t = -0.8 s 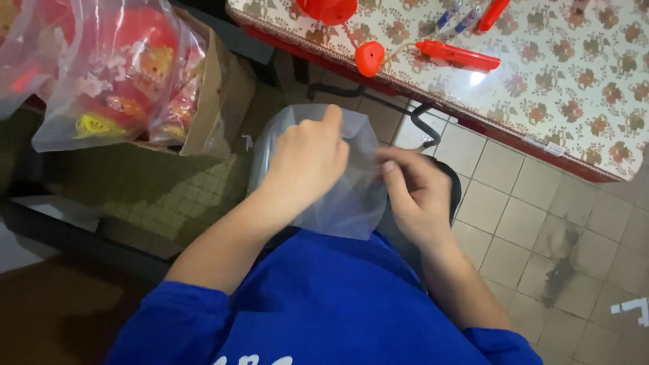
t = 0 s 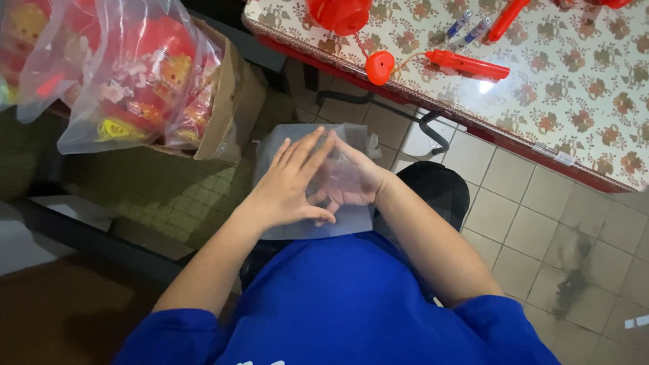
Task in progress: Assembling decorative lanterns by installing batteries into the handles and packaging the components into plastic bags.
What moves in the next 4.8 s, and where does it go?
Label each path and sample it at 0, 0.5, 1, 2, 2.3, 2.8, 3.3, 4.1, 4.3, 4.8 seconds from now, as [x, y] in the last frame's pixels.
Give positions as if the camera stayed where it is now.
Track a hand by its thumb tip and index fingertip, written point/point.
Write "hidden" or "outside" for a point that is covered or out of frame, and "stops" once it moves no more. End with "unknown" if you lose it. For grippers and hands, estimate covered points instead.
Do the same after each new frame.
clear plastic bag: [314, 182] [304, 183] [284, 149] [288, 123] [295, 119] [316, 134] [302, 109] [305, 121] [306, 125] [315, 149]
red lantern with yellow tassel: [340, 13] [340, 13] [332, 5] [390, 100] [401, 100] [379, 116] [378, 109] [393, 98] [386, 87] [342, 87]
red lantern handle stick: [469, 65] [469, 65] [469, 65] [469, 65] [469, 65] [469, 65] [469, 65] [485, 61] [478, 76] [476, 71]
left hand: [332, 225]/[334, 137] [301, 154]/[305, 147] [244, 121]/[244, 108] [254, 76]/[261, 71] [259, 68]/[268, 66] [313, 91]/[323, 86] [363, 136]/[366, 77] [369, 141]/[376, 58] [368, 134]/[359, 45] [343, 141]/[301, 61]
right hand: [337, 130]/[286, 159] [327, 147]/[301, 165] [305, 20]/outside [424, 142]/[423, 76] [435, 141]/[425, 84] [413, 150]/[396, 99] [408, 139]/[392, 85] [483, 82]/[473, 54] [477, 84]/[471, 72] [467, 74]/[479, 65]

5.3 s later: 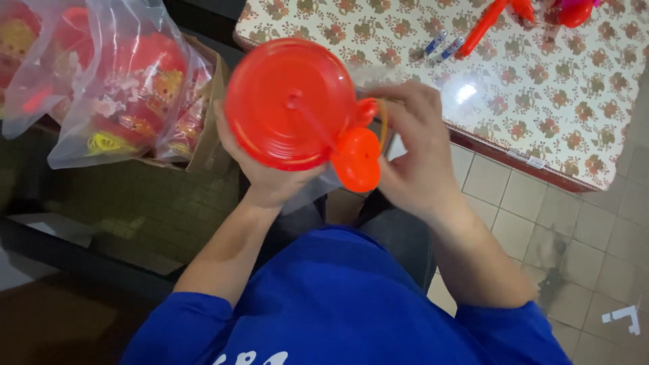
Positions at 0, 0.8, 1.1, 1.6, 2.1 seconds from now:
clear plastic bag: [319, 167] [334, 151] [349, 139] [367, 173] [382, 179]
red lantern with yellow tassel: [291, 106] [323, 134] [348, 132] [353, 168] [378, 190]
red lantern handle stick: [367, 112] [365, 153] [389, 161] [380, 197] [405, 182]
left hand: [333, 160]/[225, 112] [346, 179]/[251, 111] [336, 198]/[266, 110] [333, 185]/[335, 144] [333, 187]/[324, 162]
right hand: [350, 134]/[351, 111] [383, 144]/[380, 131] [421, 143]/[415, 142] [413, 175]/[402, 181] [468, 164]/[456, 168]

